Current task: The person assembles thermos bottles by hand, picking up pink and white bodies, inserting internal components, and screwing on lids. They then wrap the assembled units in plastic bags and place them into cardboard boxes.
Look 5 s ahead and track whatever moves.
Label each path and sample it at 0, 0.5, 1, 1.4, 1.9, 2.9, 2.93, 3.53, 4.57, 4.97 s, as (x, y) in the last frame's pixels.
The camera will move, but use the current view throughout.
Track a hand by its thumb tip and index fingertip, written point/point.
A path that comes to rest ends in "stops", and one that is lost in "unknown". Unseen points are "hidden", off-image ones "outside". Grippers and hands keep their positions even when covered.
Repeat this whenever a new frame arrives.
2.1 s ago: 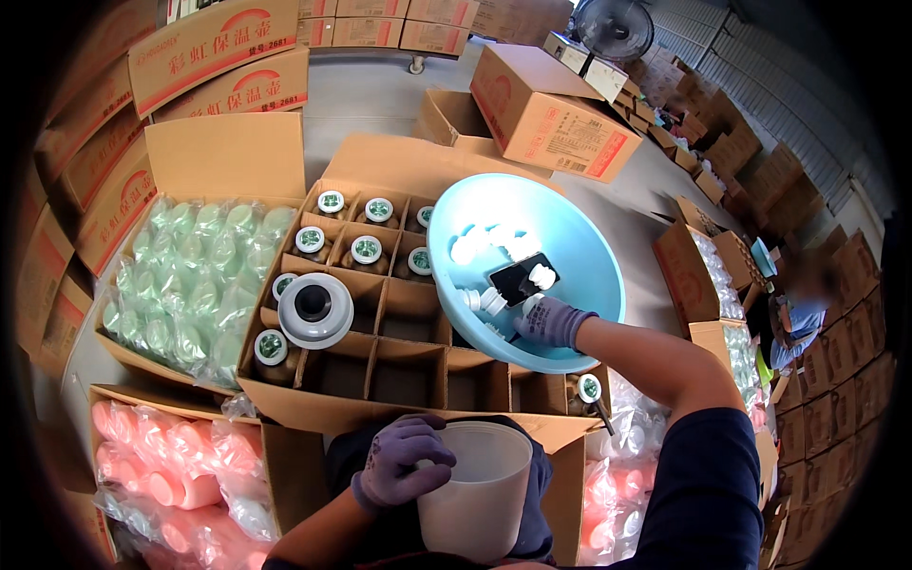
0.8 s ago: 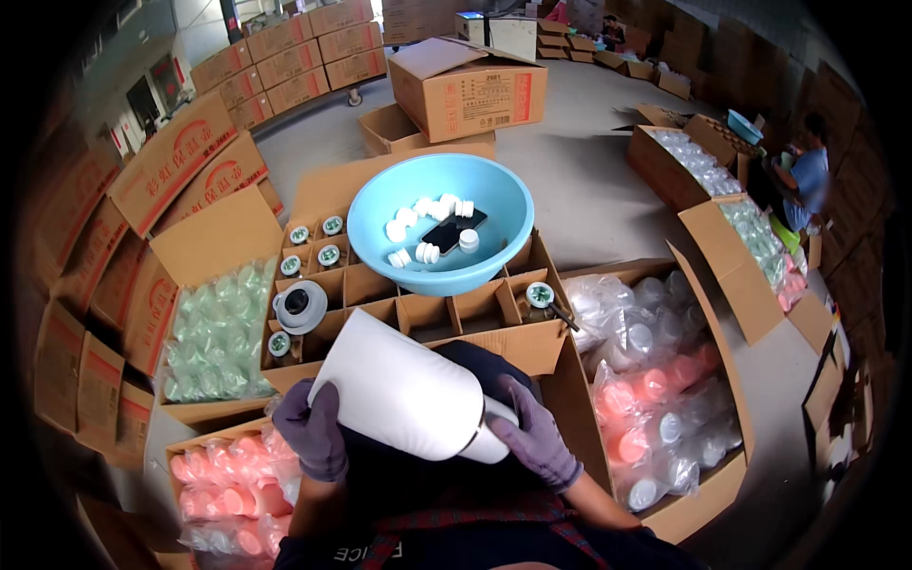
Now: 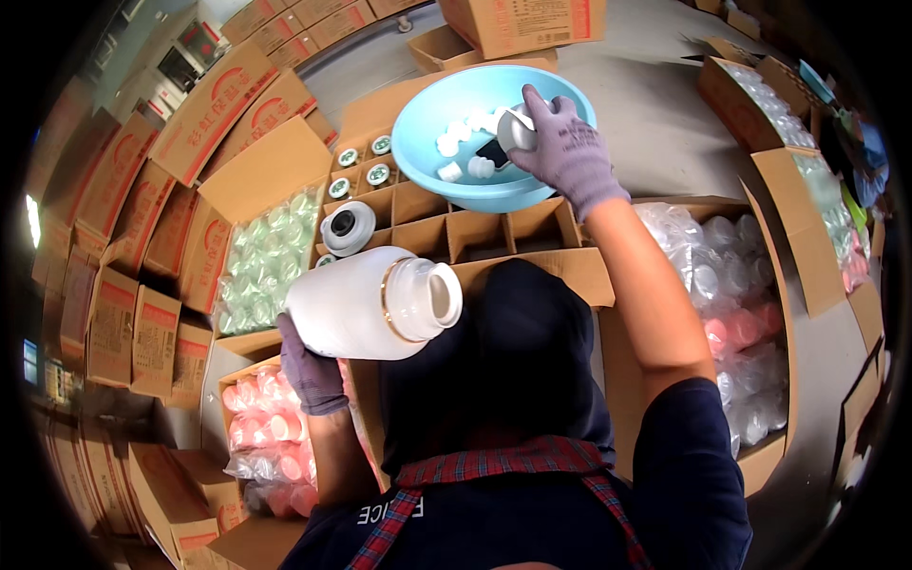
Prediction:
white thermos body with handle: (368, 304) (386, 320) (501, 391) (495, 409) (488, 418) (477, 340) (477, 340) (484, 348) (478, 352) (478, 344)
white cup lid: (516, 130) (500, 176) (512, 169) stops
thin dark trimming blade: hidden (498, 170) (559, 289) (595, 378) (584, 401) (566, 391) (566, 391) (555, 408) (511, 144) (506, 168)
left hand: (279, 323)/(300, 303) (302, 318)/(339, 294) (501, 429)/(479, 319) (495, 431)/(547, 371) (467, 415)/(550, 424) (522, 399)/(508, 388) (521, 399)/(506, 389) (531, 405)/(493, 399) (458, 339)/(452, 284) (367, 240)/(335, 218)
right hand: (519, 159)/(532, 96) (479, 194)/(482, 163) (556, 374)/(544, 362) (602, 392)/(582, 376) (603, 408)/(591, 397) (590, 402)/(578, 390) (590, 402)/(578, 390) (577, 415)/(567, 398) (515, 156)/(512, 156) (505, 152)/(497, 139)

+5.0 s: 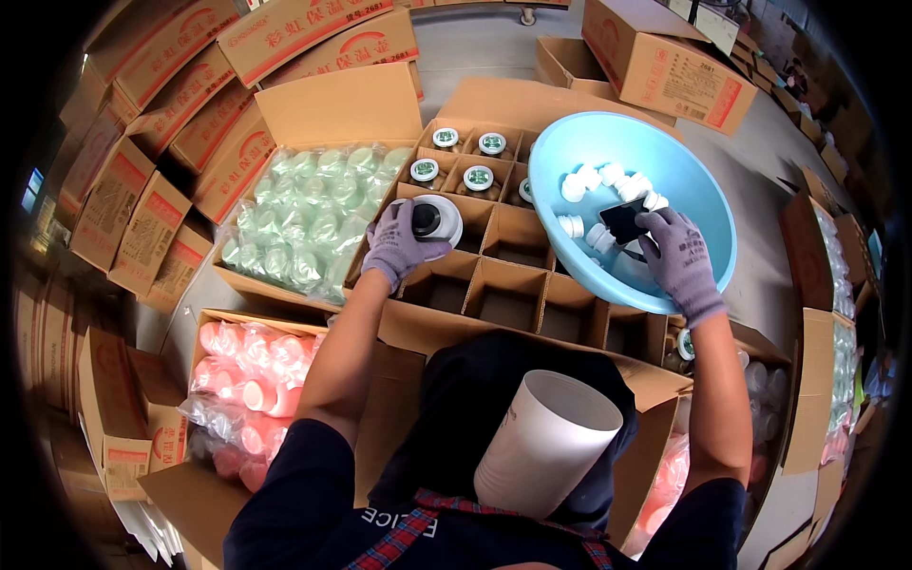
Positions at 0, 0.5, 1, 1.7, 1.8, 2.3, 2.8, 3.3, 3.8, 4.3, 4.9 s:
white thermos body with handle: (546, 445) (546, 445) (546, 445) (541, 461) (518, 445) (575, 496) (623, 532) (630, 537) (651, 487) (584, 477) (617, 447)
thin dark trimming blade: (637, 256) (658, 264) stops
grey round base cap with black center: (432, 222) (451, 222) stops
silver glass thermos liner: (391, 267) (396, 266) (380, 253) (652, 365) (661, 367) (641, 462) (609, 543) (611, 550) (570, 519) (542, 496) hidden
white threaded stopper: (571, 227) (571, 227) (571, 227) (571, 227) (571, 227) (571, 227) (571, 227) (571, 227) (574, 224) (576, 221) (617, 468)
left hand: (439, 246)/(411, 204) (412, 239)/(395, 201) (379, 246)/(373, 211) (587, 466)/(575, 301) (515, 451)/(509, 339) (502, 548)/(530, 460) outside/(675, 547) outside/(684, 539) outside/(675, 551) (566, 244)/(566, 212) (612, 490)/(644, 417)
right hand: (644, 238)/(643, 221) (601, 358)/(601, 336) (614, 362)/(616, 341) (716, 384)/(698, 319) (712, 381)/(711, 323) (619, 503)/(653, 472) (634, 509)/(648, 473) (663, 473)/(643, 438) (677, 461)/(648, 432) (620, 485)/(645, 471) (643, 475)/(656, 470)

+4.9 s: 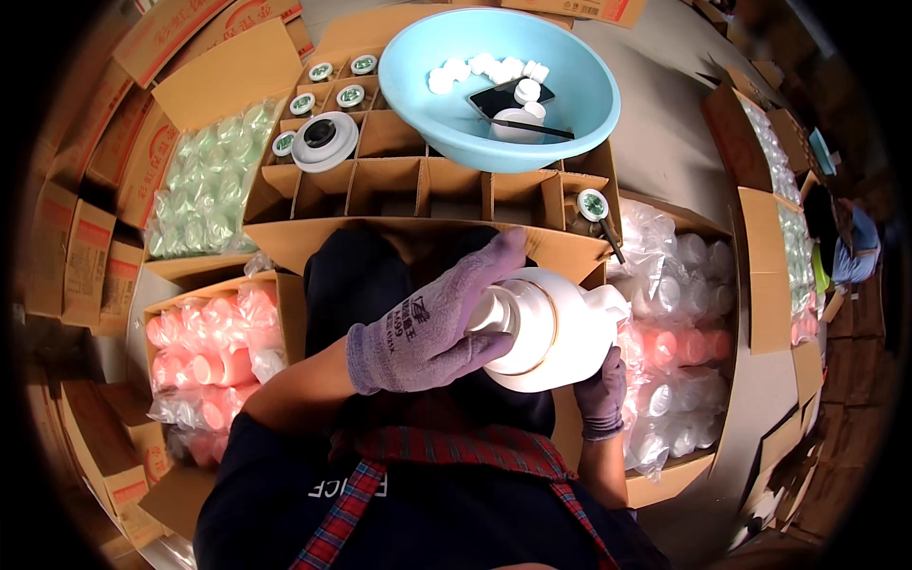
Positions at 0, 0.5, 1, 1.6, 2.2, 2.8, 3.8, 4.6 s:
white thermos body with handle: (549, 331) (547, 323) (442, 350) (434, 363) (434, 363) (434, 363) (428, 358) (430, 366)
grey round base cap with black center: (325, 140) (325, 140) (333, 148) (403, 212) (445, 210) (445, 274) (448, 277) (453, 284)
white threaded stopper: (484, 311) (426, 310) hidden hidden hidden hidden hidden hidden
left hand: (510, 352)/(518, 260) (419, 300)/(430, 231) (329, 148)/(305, 136) (376, 249)/(362, 177) (465, 297)/(418, 182) (402, 313)/(442, 254) (363, 228)/(371, 197) (393, 260)/(420, 230)
right hand: (580, 353)/(593, 345) (614, 354)/(601, 352) (383, 282)/(423, 280) (409, 285)/(393, 198) (460, 265)/(482, 187) (522, 270)/(510, 223) (487, 345)/(492, 265) (453, 477)/(445, 364)

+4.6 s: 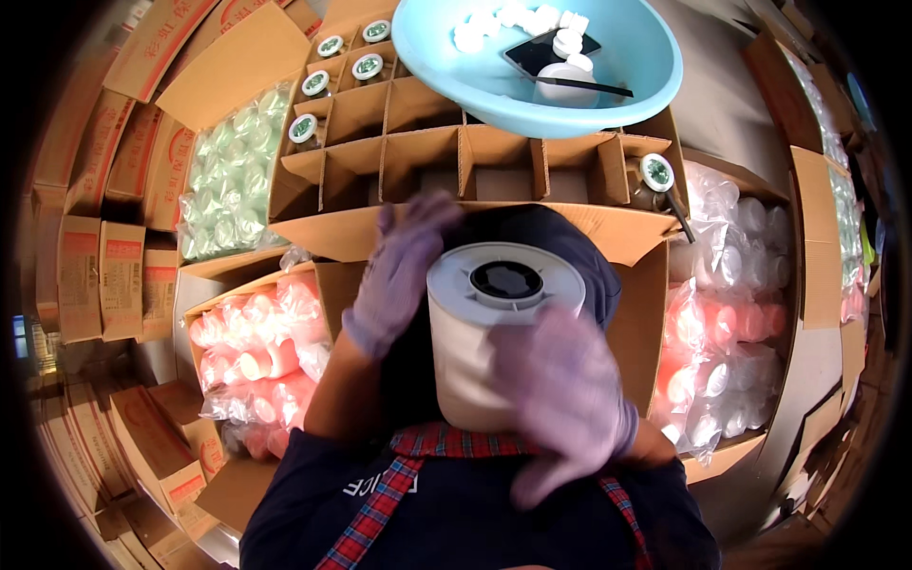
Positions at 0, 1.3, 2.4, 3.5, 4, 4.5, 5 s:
white thermos body with handle: (484, 363) (500, 382) (508, 417) (488, 374) (492, 405) (497, 421) (500, 405)
grey round base cap with black center: (506, 284) (554, 385) (556, 442) (544, 367) (551, 433) (555, 445) (551, 420)
two-pronged wrench tool: (680, 218) (680, 218) (572, 440) (756, 380) (572, 451) (565, 458) (569, 426)
left hand: (433, 257)/(461, 217) (468, 378)/(463, 368) (487, 390)/(487, 386) (471, 327)/(468, 329) (541, 353)/(532, 354) (523, 377)/(506, 369) (475, 362)/(469, 366)
right hand: (510, 505)/(501, 388) (610, 322)/(625, 289) (574, 449)/(579, 439) (783, 401)/(771, 368) (584, 479)/(571, 478) (574, 476)/(559, 464) (578, 459)/(573, 435)

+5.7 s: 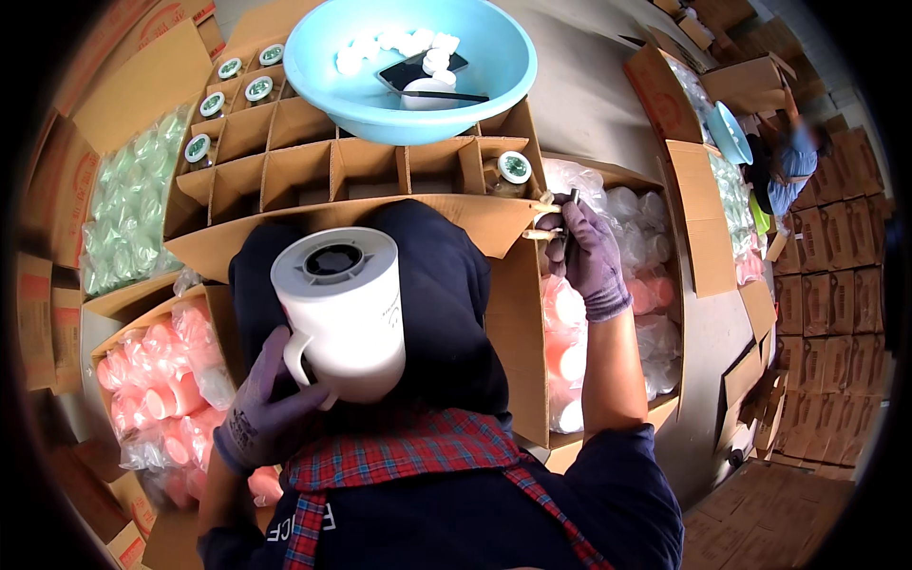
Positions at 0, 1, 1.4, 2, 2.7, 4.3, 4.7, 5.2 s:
white thermos body with handle: (346, 328) (407, 321) (414, 303) (391, 331) (384, 330) (403, 334) (400, 346) (368, 359)
white cup lid: (429, 95) (429, 95) (429, 95) (429, 95) (402, 52) (407, 239) (408, 238) (365, 267)
white threaded stopper: hidden (399, 244) (392, 232) (372, 239) (363, 240) hidden hidden hidden
two-pronged wrench tool: (551, 218) hidden hidden (534, 207) stops
left hand: (320, 406)/(331, 386) (404, 425)/(373, 368) (404, 368)/(380, 316) (366, 386)/(347, 339) (358, 384)/(345, 343) (312, 341)/(304, 331) (176, 394)/(147, 396) (198, 336)/(181, 314)
right hand: (571, 201)/(550, 198) (439, 228)/(417, 217) (440, 220)/(430, 206) (448, 60)/(477, 50) (402, 80)/(429, 27) (391, 241)/(414, 200) (393, 232)/(400, 212) (376, 270)/(362, 234)

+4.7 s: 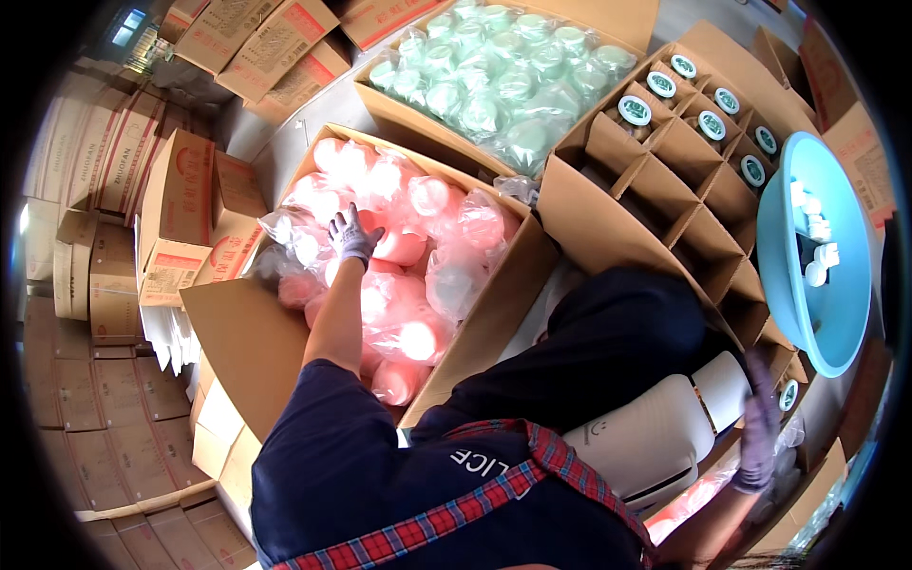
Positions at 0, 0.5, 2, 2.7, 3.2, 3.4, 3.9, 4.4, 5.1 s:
white thermos body with handle: (641, 442) (622, 433) (622, 442) (622, 442) (622, 442) (622, 442) (636, 447) (446, 276) (418, 268)
white cup lid: (724, 389) (689, 377) (688, 373) (688, 373) (688, 373) (688, 373) (703, 407) (355, 210) (405, 255)
clear plastic bag: hidden hidden (820, 333) (779, 360) (733, 318) (704, 357) (657, 454) (430, 269) (412, 263)
left hand: (382, 233)/(351, 205) (488, 245)/(489, 211) (822, 277)/(814, 252) (727, 338)/(749, 260) (699, 294)/(713, 260) (639, 381)/(660, 355) (595, 451)/(605, 431) (386, 293)/(397, 271) (442, 298)/(436, 294)
right hand: (735, 391)/(733, 363) (705, 402)/(719, 367) (783, 452)/(842, 401) (795, 377)/(800, 372) (750, 387)/(755, 378) (695, 450)/(700, 433) (595, 511)/(605, 500) (618, 492)/(631, 470) (618, 447)/(624, 425)

